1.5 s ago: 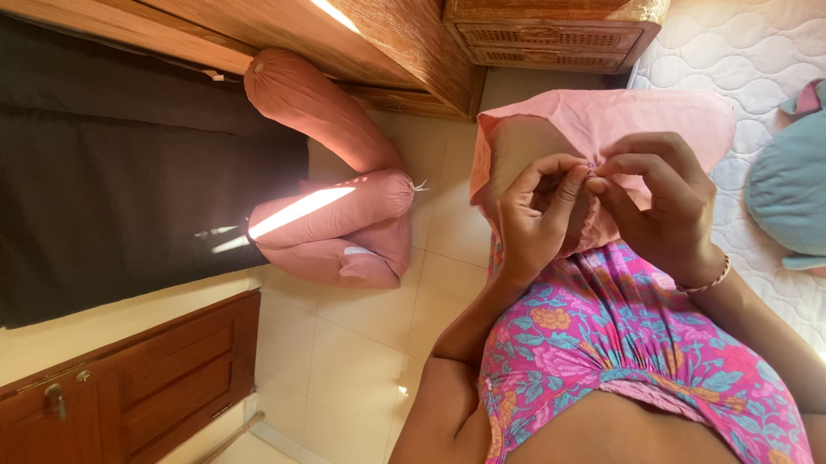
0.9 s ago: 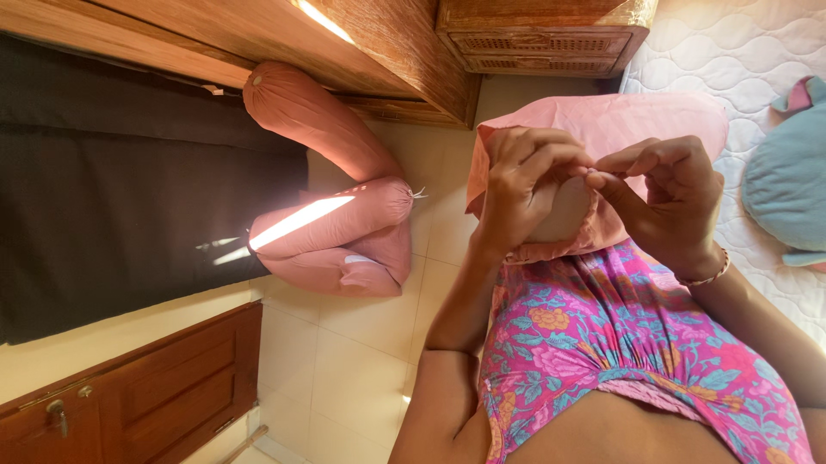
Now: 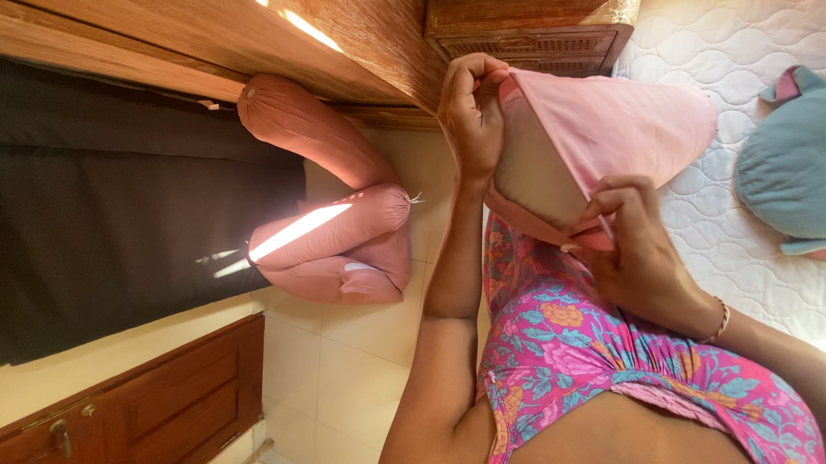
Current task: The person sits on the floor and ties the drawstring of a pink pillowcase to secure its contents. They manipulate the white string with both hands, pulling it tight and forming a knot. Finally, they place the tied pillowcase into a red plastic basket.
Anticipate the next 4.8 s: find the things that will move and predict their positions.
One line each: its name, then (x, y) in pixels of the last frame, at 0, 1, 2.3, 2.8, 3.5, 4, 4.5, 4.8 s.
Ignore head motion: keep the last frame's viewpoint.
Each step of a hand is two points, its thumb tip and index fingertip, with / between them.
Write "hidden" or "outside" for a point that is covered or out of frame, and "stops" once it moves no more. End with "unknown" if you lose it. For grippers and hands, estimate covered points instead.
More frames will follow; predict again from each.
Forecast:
light pink drawstring pillowcase with bolster inside: (594, 142) (577, 160) (572, 156) (568, 164) (554, 165) (573, 154) (619, 149) (654, 130)
left hand: (499, 69)/(494, 68) (544, 155)/(540, 144) (562, 153)/(559, 146) (561, 156)/(562, 151) (543, 157)/(550, 149) (545, 150)/(545, 137) (527, 94)/(535, 82) (560, 17)/(556, 20)
right hand: (579, 242)/(588, 210) (559, 165)/(564, 150) (578, 152)/(582, 150) (577, 156)/(576, 150) (558, 158)/(563, 137) (569, 155)/(579, 153) (671, 158)/(650, 105) (677, 227)/(667, 170)

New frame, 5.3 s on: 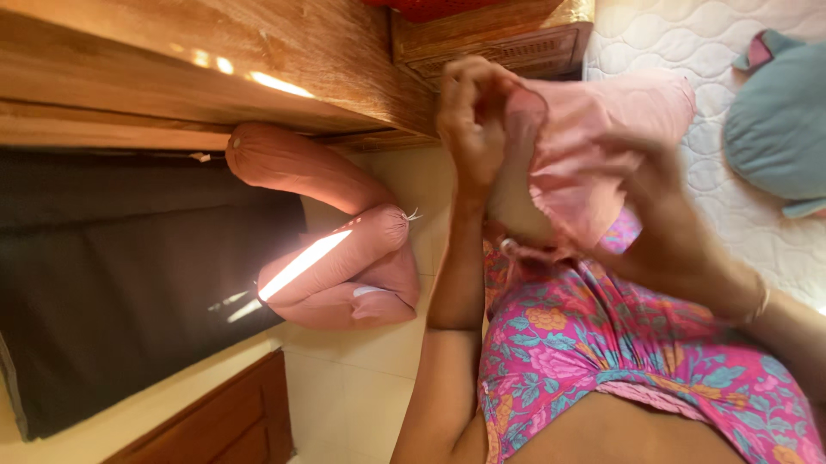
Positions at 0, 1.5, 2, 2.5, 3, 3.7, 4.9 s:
light pink drawstring pillowcase with bolster inside: (578, 150) (554, 174) (556, 176) (564, 144) (586, 151) (564, 161) (552, 161)
left hand: (502, 87)/(504, 80) (511, 166)/(495, 155) (504, 156)/(506, 151) (487, 52)/(480, 54) (561, 15)/(560, 14) (575, 183)/(576, 177) (557, 175)/(546, 169)
right hand: (569, 225)/(583, 165) (537, 159)/(542, 157) (526, 178)/(535, 147) (634, 190)/(616, 196) (556, 312)/(553, 289) (589, 187)/(603, 170) (590, 175)/(587, 164)

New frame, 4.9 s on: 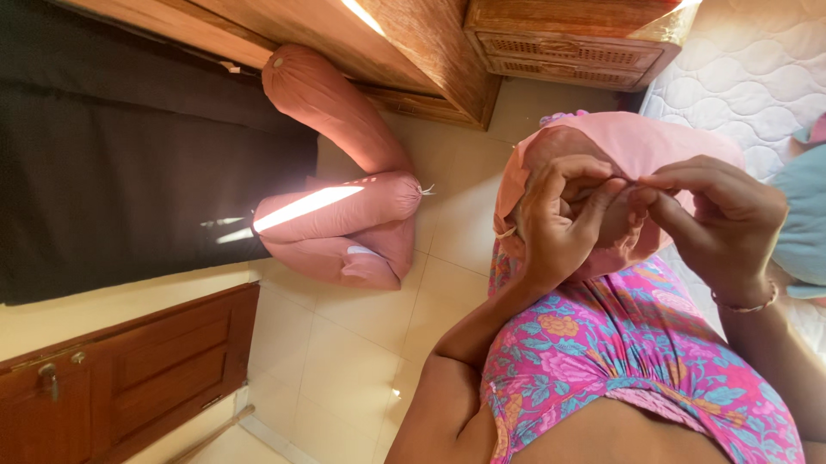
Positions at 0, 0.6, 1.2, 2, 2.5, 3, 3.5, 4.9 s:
light pink drawstring pillowcase with bolster inside: (614, 170) (617, 169) (617, 175) (623, 171) (622, 166) (660, 212) (619, 153) (596, 125)
left hand: (615, 185)/(607, 176) (599, 185)/(606, 180) (597, 170)/(611, 148) (601, 90)/(616, 73) (617, 65)/(624, 51) (755, 129)/(769, 93) (678, 196)/(673, 179) (582, 163)/(584, 160)
right hand: (648, 195)/(650, 183) (624, 199)/(627, 188) (632, 162)/(642, 155) (700, 221)/(693, 189) (586, 287)/(583, 270) (814, 117)/(820, 101) (654, 179)/(664, 175) (604, 148)/(608, 146)

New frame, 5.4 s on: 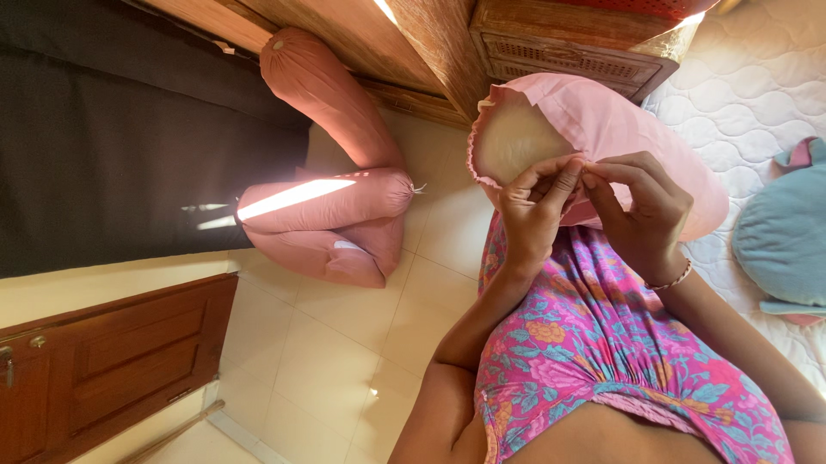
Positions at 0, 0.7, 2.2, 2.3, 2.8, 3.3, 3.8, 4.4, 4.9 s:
light pink drawstring pillowcase with bolster inside: (594, 142) (595, 139) (586, 170) (587, 168) (594, 167) (604, 164) (600, 167) (592, 166) (586, 171)
left hand: (572, 168)/(575, 160) (572, 154)/(572, 131) (572, 193)/(567, 184) (565, 199)/(558, 189) (575, 194)/(577, 190) (581, 196)/(583, 189) (575, 182)/(570, 172) (576, 185)/(579, 185) (553, 177)/(561, 162)
right hand: (589, 174)/(596, 167) (595, 153)/(602, 155) (596, 209)/(592, 193) (592, 208)/(590, 195) (585, 202)/(594, 195) (603, 200)/(599, 175) (597, 192)/(602, 187) (587, 185)/(593, 178) (547, 205)/(589, 166)

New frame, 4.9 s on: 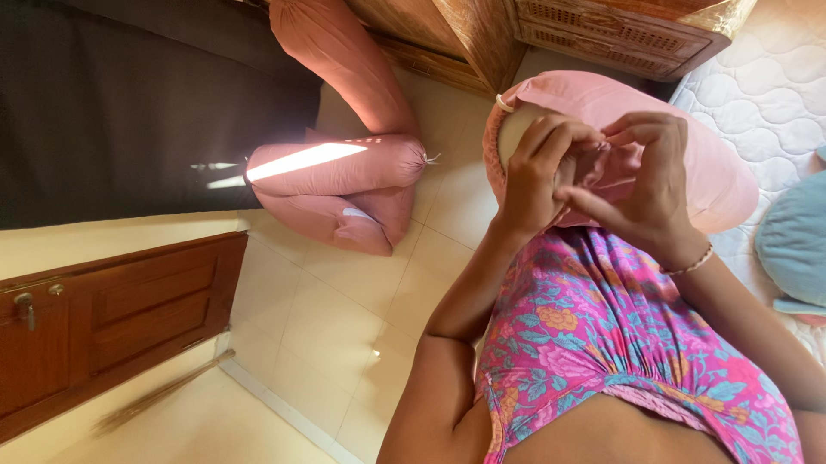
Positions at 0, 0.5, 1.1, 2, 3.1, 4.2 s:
light pink drawstring pillowcase with bolster inside: (617, 147) (622, 139) (650, 154) (591, 168) (634, 176) (632, 179)
left hand: (580, 152)/(591, 136) (568, 82)/(584, 69) (625, 48)/(630, 43) (592, 173)/(591, 171) (593, 175)/(604, 171) (604, 171)/(604, 162)
right hand: (571, 182)/(622, 141) (658, 185)/(666, 165) (571, 253)/(550, 228) (603, 181)/(610, 174) (619, 183)/(630, 163) (615, 176)/(621, 163)

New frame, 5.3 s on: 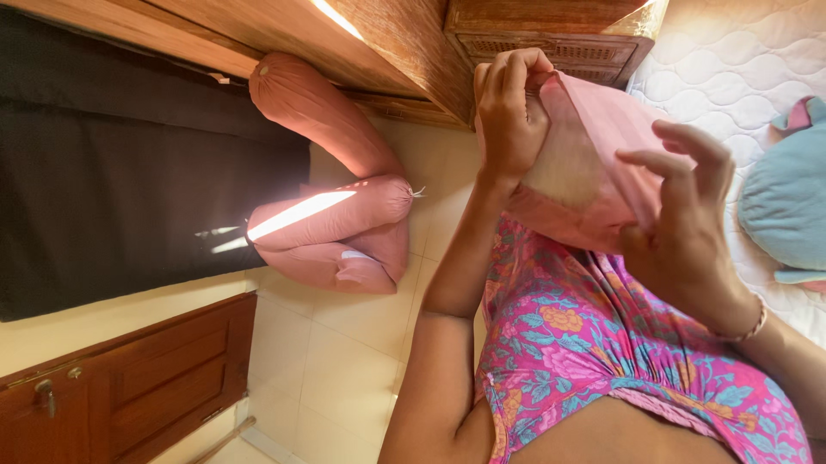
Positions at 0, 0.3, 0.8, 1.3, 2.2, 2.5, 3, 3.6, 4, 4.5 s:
light pink drawstring pillowcase with bolster inside: (599, 157) (614, 157) (579, 183) (567, 184) (567, 186) (559, 187) (564, 182) (617, 144) (590, 188) (561, 189)
left hand: (528, 85)/(541, 66) (532, 78)/(540, 64) (568, 171)/(564, 167) (555, 178)/(548, 175) (549, 169)/(548, 167) (524, 169)/(518, 160) (497, 137)/(502, 121) (569, 47)/(564, 48) (548, 149)/(543, 148) (535, 166)/(526, 160)
right hand: (642, 215)/(631, 153) (570, 277)/(553, 211) (595, 182)/(589, 168) (575, 178)/(570, 166) (558, 172)/(559, 158) (548, 164)/(565, 148) (573, 138)/(553, 96) (599, 242)/(585, 194) (581, 159)/(573, 147) (556, 162)/(551, 158)

